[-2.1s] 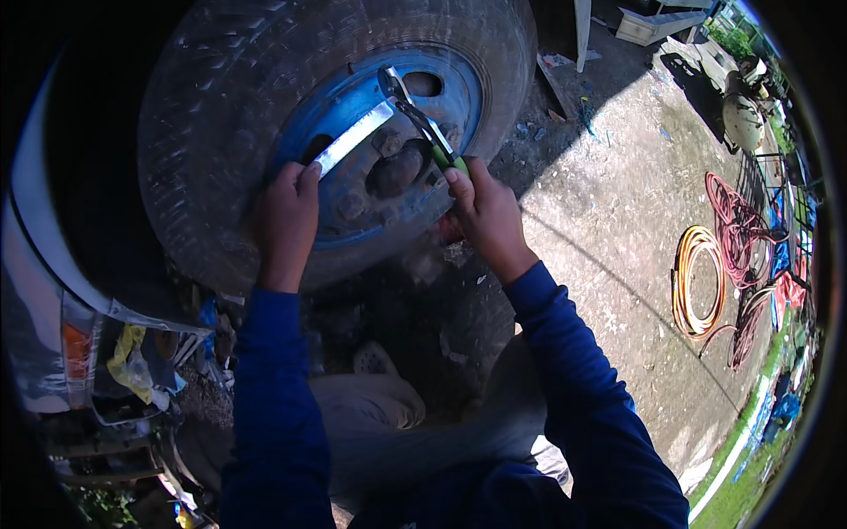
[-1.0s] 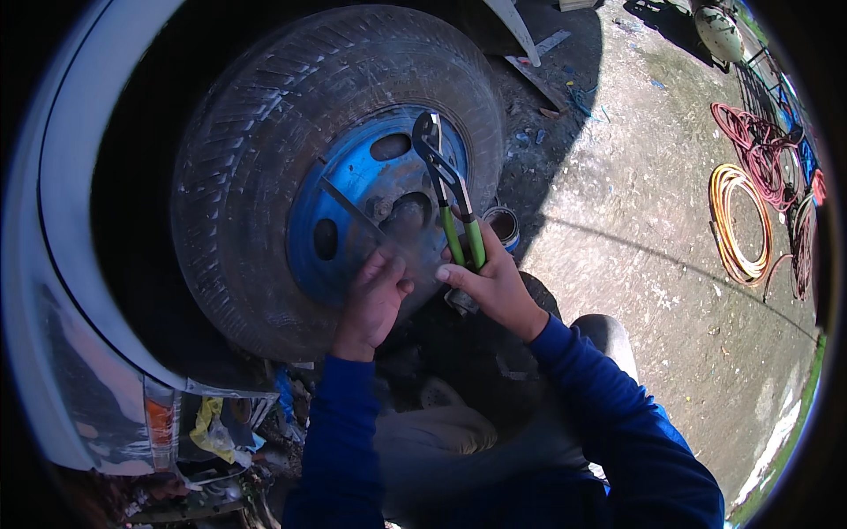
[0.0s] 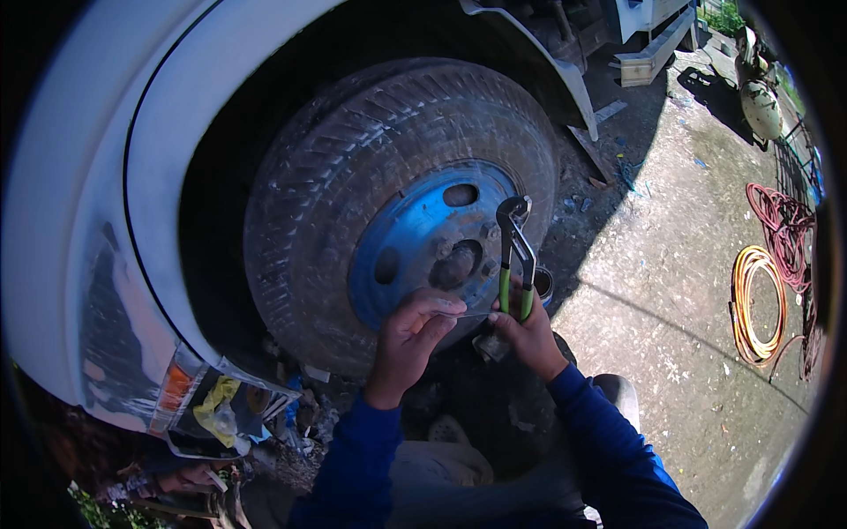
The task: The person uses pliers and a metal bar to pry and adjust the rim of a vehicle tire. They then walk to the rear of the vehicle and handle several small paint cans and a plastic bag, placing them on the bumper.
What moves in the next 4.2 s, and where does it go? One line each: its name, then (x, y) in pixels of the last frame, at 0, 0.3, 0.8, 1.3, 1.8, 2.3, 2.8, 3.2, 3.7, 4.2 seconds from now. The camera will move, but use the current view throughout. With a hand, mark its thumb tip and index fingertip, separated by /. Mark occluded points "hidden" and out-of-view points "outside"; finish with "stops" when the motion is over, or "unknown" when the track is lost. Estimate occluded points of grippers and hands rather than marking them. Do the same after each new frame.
green-handled pliers: (516, 257) (504, 263) (493, 282) (495, 274) (504, 280) (506, 264) (465, 244) (466, 238) (468, 239) (460, 243)
flat shiny metal strip: (457, 313) (456, 318) (441, 304) (444, 288) (468, 307) (414, 248) (414, 248) (416, 246) (414, 248) (409, 252)
left hand: (450, 318)/(456, 310) (442, 318)/(448, 310) (395, 268)/(408, 271) (443, 292)/(448, 296) (450, 302)/(452, 279) (405, 258)/(408, 266) (408, 250)/(403, 271) stops
right hand: (493, 318)/(507, 277) (490, 325)/(502, 283) (484, 337)/(488, 310) (481, 329)/(488, 299) (503, 319)/(497, 299) (517, 301)/(513, 296) (490, 279)/(495, 272) (489, 273)/(494, 268) (489, 268)/(496, 266) (482, 275)/(491, 272)

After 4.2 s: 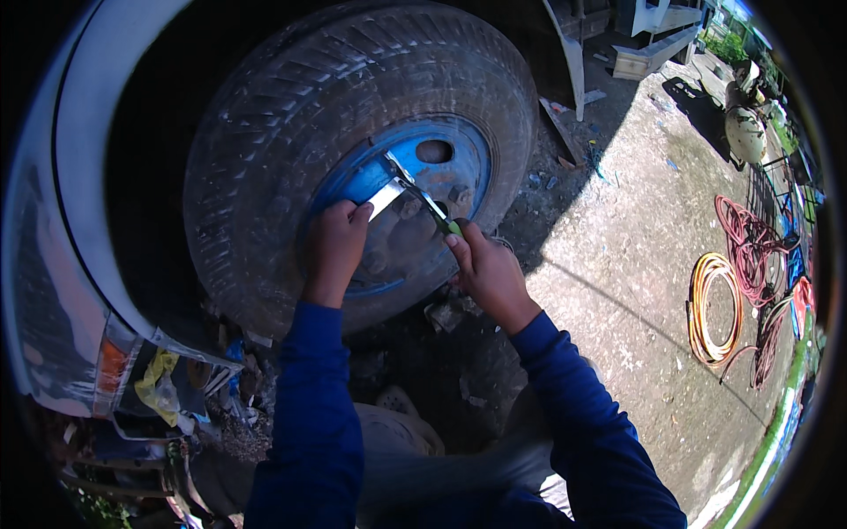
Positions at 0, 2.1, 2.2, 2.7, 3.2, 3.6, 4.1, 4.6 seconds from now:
flat shiny metal strip: (371, 208) (385, 194) (388, 191) (387, 190) (394, 187) (396, 183) stops
left hand: (367, 205)/(359, 222) (362, 217)/(357, 232) (365, 214)/(359, 229) (352, 216)/(356, 229) (359, 210)/(361, 226) (363, 208)/(364, 223) stops

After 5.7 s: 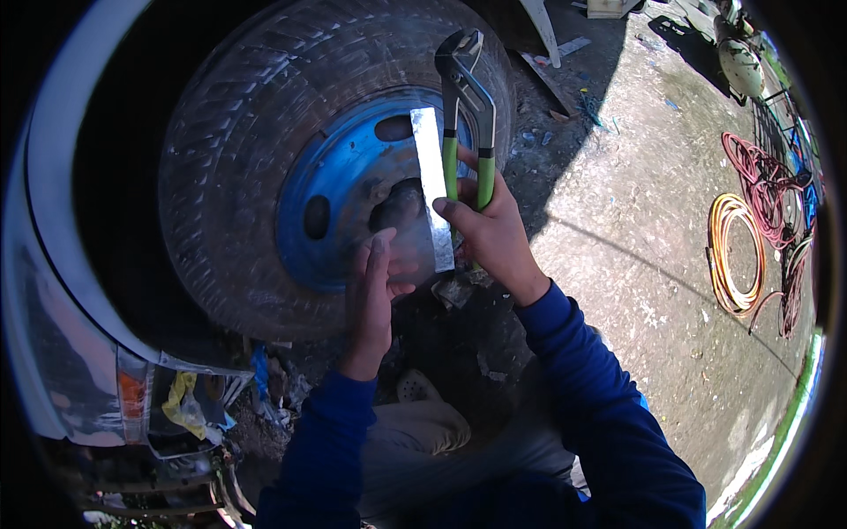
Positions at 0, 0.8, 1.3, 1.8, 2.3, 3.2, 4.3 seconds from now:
green-handled pliers: (467, 122) (420, 175) (397, 188) (399, 185) (399, 188) (402, 186) (408, 186)
flat shiny metal strip: (433, 189) (336, 174) (343, 176) (344, 178) (344, 180) (339, 184) (331, 188)
left hand: (390, 242)/(396, 234) (312, 193)/(325, 191) (309, 211)/(317, 209) (312, 209)/(320, 209) (309, 212)/(320, 210) (305, 216)/(318, 212) (298, 219)/(307, 216)
right hand: (439, 206)/(456, 152) (448, 215)/(444, 201) (423, 220)/(433, 218) (427, 221)/(438, 217) (428, 223)/(440, 220) (432, 219)/(443, 217) (436, 216)/(446, 214)

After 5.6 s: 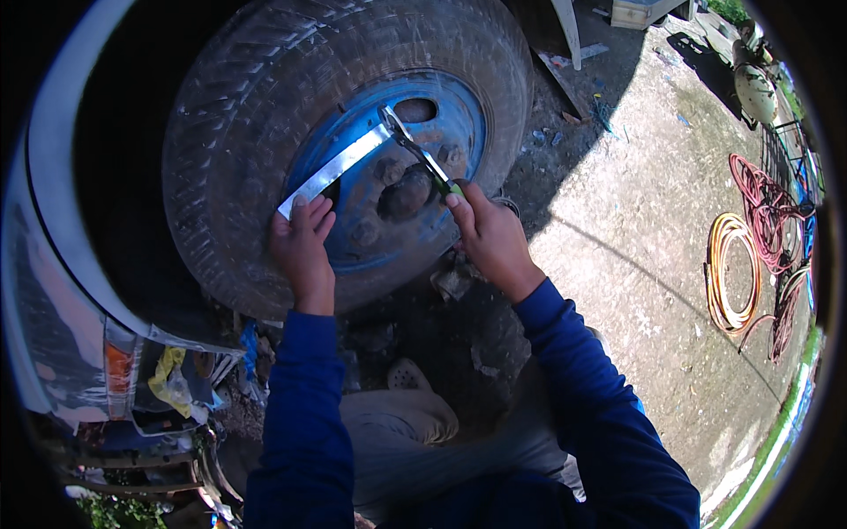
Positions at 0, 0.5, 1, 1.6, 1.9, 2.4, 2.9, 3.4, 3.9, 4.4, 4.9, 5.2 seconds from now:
green-handled pliers: (427, 160) (466, 148) (568, 344) hidden hidden hidden hidden (145, 481) (157, 523) hidden hidden hidden
flat shiny metal strip: (333, 169) (351, 165) (483, 317) hidden hidden hidden hidden hidden hidden hidden hidden hidden
left hand: (297, 198)/(305, 196) (313, 193)/(320, 189) (424, 393)/(423, 378) unknown
right hand: (452, 199)/(458, 199) (487, 187)/(480, 189) (566, 360)/(561, 361) outside outside/(445, 528) (220, 486)/(219, 478) (141, 488)/(142, 480) (143, 482)/(148, 480) (150, 520)/(153, 517) unknown

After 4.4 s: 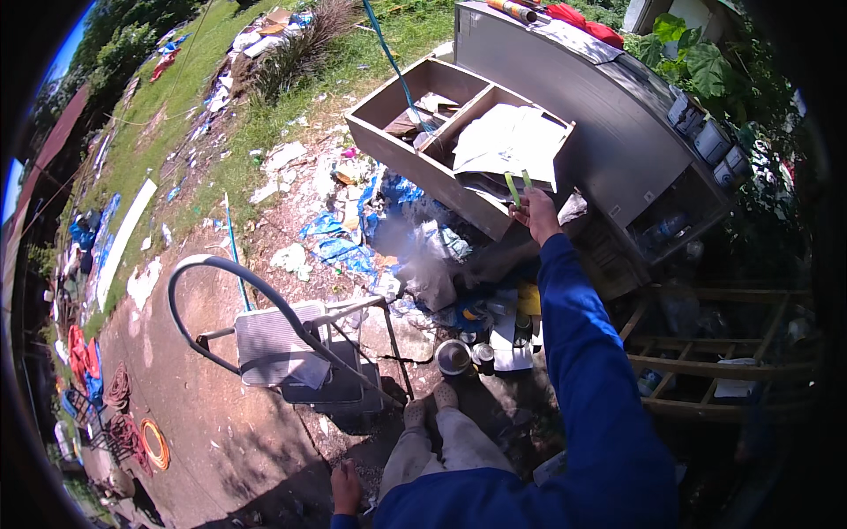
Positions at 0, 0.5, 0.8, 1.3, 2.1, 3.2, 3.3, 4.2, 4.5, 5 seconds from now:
flat shiny metal strip: hidden hidden hidden hidden (190, 507) (121, 522) (113, 518) hidden hidden hidden
gray paint-stained rectangular sheet: (307, 369) (307, 369) (307, 369) (325, 354) (147, 424) (105, 493) (103, 500) hidden hidden hidden
left hand: (350, 465)/(351, 464) (343, 462)/(349, 457) (331, 511)/(337, 505) (269, 522)/(275, 516) (189, 507)/(193, 505) (117, 518)/(118, 514) (109, 516)/(110, 512) unknown
right hand: (529, 186)/(522, 189) (396, 391)/(397, 396) (326, 394)/(336, 400) (337, 357)/(341, 364) (145, 417)/(147, 416) (99, 485)/(101, 486) (97, 491)/(99, 492) unknown

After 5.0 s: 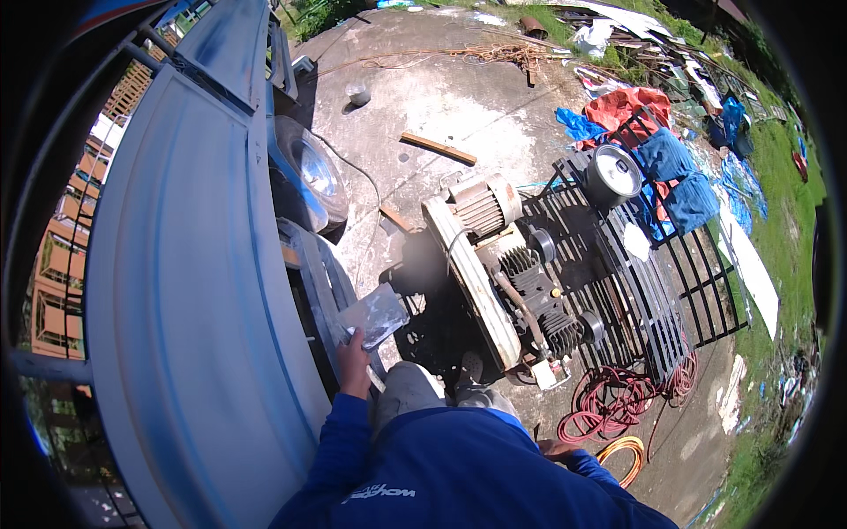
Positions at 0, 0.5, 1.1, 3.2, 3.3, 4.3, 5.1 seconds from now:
flat shiny metal strip: (363, 357) (343, 216) (348, 93) outside outside (308, 1) (289, 7)
gray paint-stained rectangular sheet: (372, 317) (359, 202) (367, 76) outside outside outside (282, 10)
left hand: (360, 329)/(360, 337) (349, 206)/(352, 213) (357, 81)/(359, 86) outside outside outside/(311, 2) (283, 10)/(282, 11)
right hand: (534, 462)/(531, 453) (454, 276)/(449, 269) (381, 93)/(384, 99) outside/(372, 4) outside/(370, 4) outside (289, 5)/(288, 7)

